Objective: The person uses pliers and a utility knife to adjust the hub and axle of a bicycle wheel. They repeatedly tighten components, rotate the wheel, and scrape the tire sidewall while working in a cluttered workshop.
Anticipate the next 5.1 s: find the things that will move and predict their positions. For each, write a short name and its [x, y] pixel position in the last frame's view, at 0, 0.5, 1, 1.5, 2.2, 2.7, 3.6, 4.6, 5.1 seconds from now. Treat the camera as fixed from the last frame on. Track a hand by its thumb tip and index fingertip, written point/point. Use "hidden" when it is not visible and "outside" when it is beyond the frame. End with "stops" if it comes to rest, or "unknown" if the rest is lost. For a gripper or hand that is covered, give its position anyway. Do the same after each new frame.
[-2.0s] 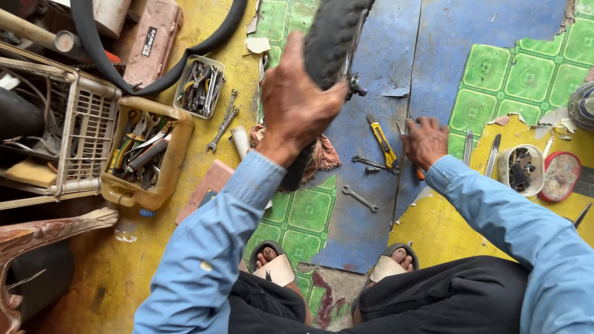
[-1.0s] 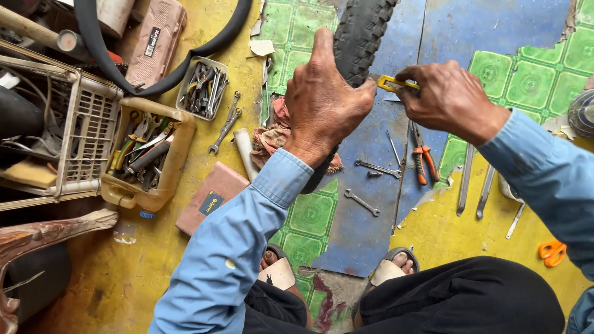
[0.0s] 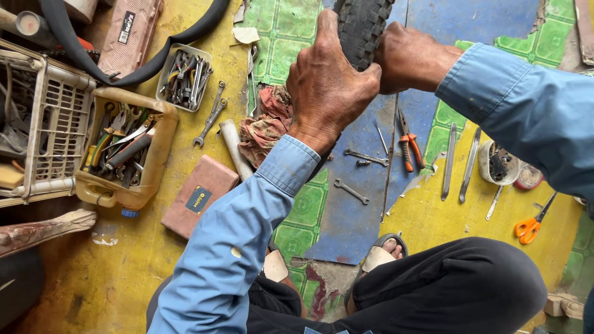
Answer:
bicycle wheel with black knobby tire: [351, 67] [349, 67] [343, 62] [337, 63] [346, 66] [345, 67] [338, 64] [344, 64] [348, 63]
yellow utility knife: [374, 61] [376, 62] [377, 62] [376, 77] hidden hidden [369, 76] hidden hidden
left hand: [368, 65]/[333, 23] [372, 65]/[335, 24] [367, 67]/[333, 26] [354, 62]/[324, 26] [368, 64]/[335, 22] [369, 62]/[334, 17] [359, 58]/[329, 25] [369, 52]/[337, 14] [374, 51]/[340, 12]
right hand: [381, 80]/[388, 66] [383, 72]/[386, 68] [381, 64]/[378, 58] [388, 82]/[380, 78] [372, 93]/[376, 73] [378, 97]/[388, 106] [382, 81]/[385, 93] [388, 72]/[388, 61] [365, 84]/[383, 55]

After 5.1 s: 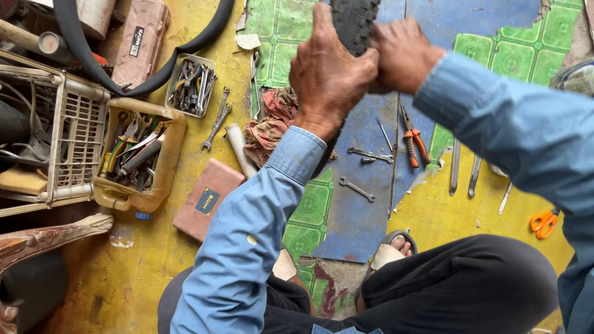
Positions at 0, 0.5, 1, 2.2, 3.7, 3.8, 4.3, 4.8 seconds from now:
bicycle wheel with black knobby tire: [343, 60] [327, 61] [337, 58] [339, 55] [339, 57] [338, 55] [322, 57] [337, 53]
yellow utility knife: hidden [366, 87] hidden hidden hidden hidden [370, 55] [373, 60]
left hand: [369, 47]/[333, 12] [348, 44]/[317, 13] [360, 46]/[327, 18] [364, 40]/[328, 1] [363, 38]/[331, 1] [362, 39]/[329, 1] [344, 33]/[312, 6] [365, 31]/[333, 9]
right hand: [365, 82]/[382, 52] [383, 90]/[378, 84] [382, 67]/[383, 57] [379, 67]/[385, 51] [363, 64]/[374, 39] [362, 70]/[374, 42] [386, 68]/[383, 57] [374, 61]/[378, 39]

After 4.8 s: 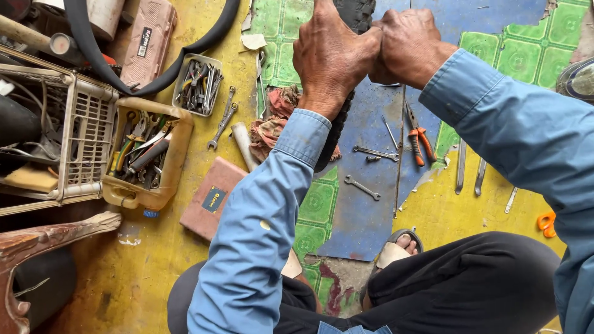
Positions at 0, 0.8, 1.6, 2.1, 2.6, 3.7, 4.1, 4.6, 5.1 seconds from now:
bicycle wheel with black knobby tire: [343, 51] [337, 54] [348, 56] [348, 54] [341, 56] [339, 41] [326, 53] [334, 48] [337, 52]
yellow utility knife: [379, 59] [384, 68] hidden hidden [374, 71] [374, 95] [405, 102] [372, 126] [372, 126]
orange-handled needle-nose pliers: [417, 134] [417, 134] [417, 134] [417, 134] [417, 134] [417, 134] [417, 134] [412, 134] [404, 107]
left hand: [372, 28]/[339, 7] [364, 30]/[334, 5] [377, 30]/[343, 12] [374, 33]/[345, 19] [365, 30]/outside [355, 31]/[324, 4] [341, 29]/[311, 6] [354, 34]/[322, 5] [359, 30]/[329, 3]
right hand: [379, 59]/[383, 38] [388, 75]/[395, 62] [367, 74]/[381, 38] [374, 64]/[387, 45] [373, 72]/[377, 66] [381, 98]/[377, 94] [397, 102]/[406, 108] [398, 153]/[420, 132] [403, 116]/[396, 117]

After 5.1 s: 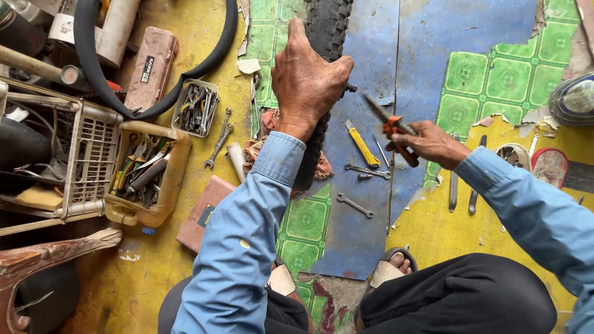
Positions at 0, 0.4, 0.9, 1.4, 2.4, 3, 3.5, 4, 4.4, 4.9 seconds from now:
bicycle wheel with black knobby tire: [319, 79] [326, 76] [333, 71] [337, 72] [315, 71] [334, 60] [326, 55] [311, 69] [307, 72] [315, 71]
orange-handled needle-nose pliers: [393, 126] [376, 121] [372, 124] [375, 119] [367, 165] [403, 123] [398, 101] [376, 111] [375, 113] [464, 5]
left hand: [339, 58]/[309, 34] [345, 57]/[315, 30] [351, 60]/[320, 35] [356, 63]/[325, 37] [331, 51]/[303, 30] [356, 54]/[333, 28] [338, 49]/[306, 23] [333, 50]/[288, 27] [315, 48]/[276, 28] [334, 45]/[293, 25]
right hand: [393, 135]/[388, 135] [381, 127]/[380, 137] [370, 120]/[370, 136] [372, 111]/[373, 129] [364, 173]/[362, 176] [404, 130]/[397, 132] [404, 114]/[388, 113] [377, 122]/[366, 121] [369, 120]/[364, 123] [444, 29]/[422, 28]

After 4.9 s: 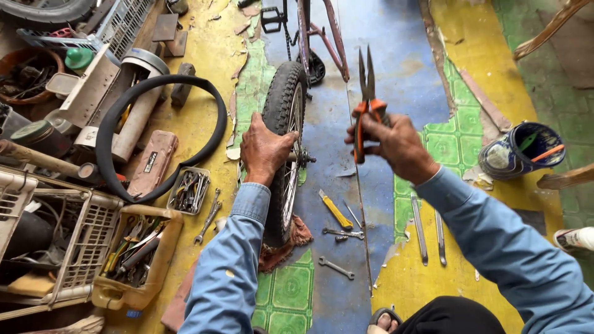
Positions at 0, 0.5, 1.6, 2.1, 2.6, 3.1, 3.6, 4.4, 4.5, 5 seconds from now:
orange-handled needle-nose pliers: [368, 107] [357, 68] [349, 91] [340, 129] [431, 33] [365, 110] [345, 173] [337, 185] [336, 185] [340, 177]
left hand: [295, 134]/[265, 123] [292, 134]/[263, 123] [296, 133]/[263, 121] [294, 133]/[263, 121] [295, 134]/[264, 122] [295, 134]/[263, 121] [296, 134]/[263, 121] [312, 139]/[278, 124] stops
right hand: [366, 120]/[354, 120] [356, 80]/[342, 82] [347, 101]/[336, 109] [337, 137]/[332, 142] [429, 32]/[412, 37] [366, 117]/[358, 123] [343, 180]/[340, 184] [337, 188]/[335, 197] [335, 188]/[334, 197] [338, 186]/[341, 191]

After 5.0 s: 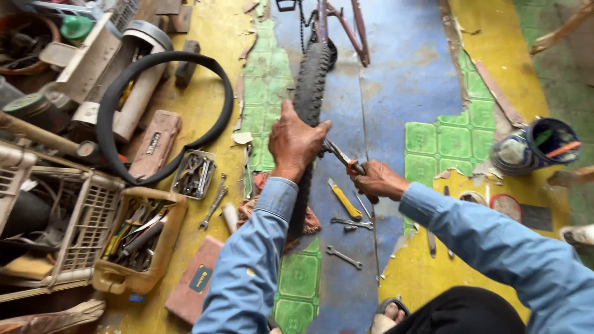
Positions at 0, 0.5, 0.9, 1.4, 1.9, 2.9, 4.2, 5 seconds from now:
orange-handled needle-nose pliers: [352, 166] [355, 150] [358, 150] [354, 147] [353, 173] [332, 179] [332, 186] [335, 180]
left hand: [328, 124]/[292, 109] [325, 121]/[287, 100] [326, 121]/[291, 105] [326, 121]/[291, 105] [322, 120]/[288, 105] [327, 118]/[291, 104] [328, 110]/[312, 118] [335, 111]/[312, 116]
right hand: [350, 176]/[352, 180] [371, 156]/[363, 143] [377, 154]/[368, 134] [370, 151]/[361, 131] [366, 177]/[364, 170] [325, 181]/[326, 192] [326, 192]/[329, 199] [329, 186]/[332, 195]

